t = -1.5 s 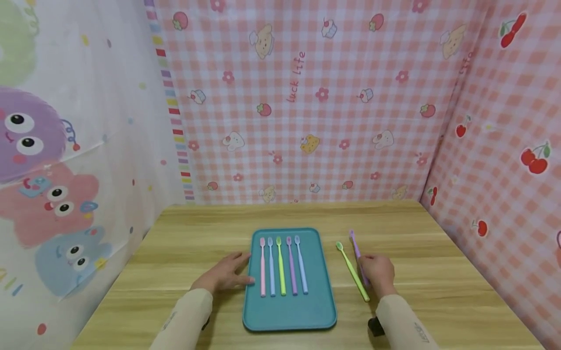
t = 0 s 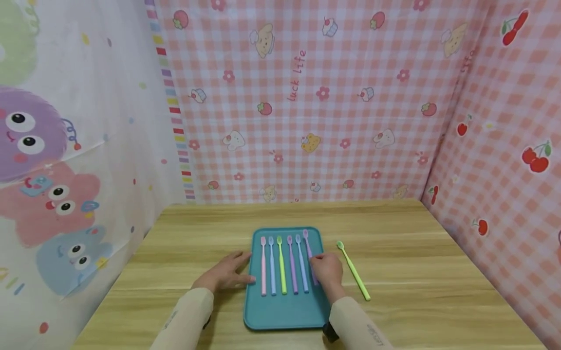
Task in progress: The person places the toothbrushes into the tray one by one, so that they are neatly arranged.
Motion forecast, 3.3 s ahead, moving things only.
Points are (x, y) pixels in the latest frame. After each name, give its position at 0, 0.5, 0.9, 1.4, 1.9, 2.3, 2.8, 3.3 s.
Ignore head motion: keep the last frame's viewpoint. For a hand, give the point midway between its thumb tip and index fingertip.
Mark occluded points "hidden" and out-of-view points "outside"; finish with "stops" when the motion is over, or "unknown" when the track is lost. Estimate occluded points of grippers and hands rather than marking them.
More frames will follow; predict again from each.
lime green toothbrush: (353, 270) (353, 270) (353, 270) (353, 270) (354, 270) (353, 265) (329, 255) (316, 259)
right hand: (310, 256) (308, 265) (310, 261) (339, 250) (351, 268) (349, 263) (326, 253) (315, 259)

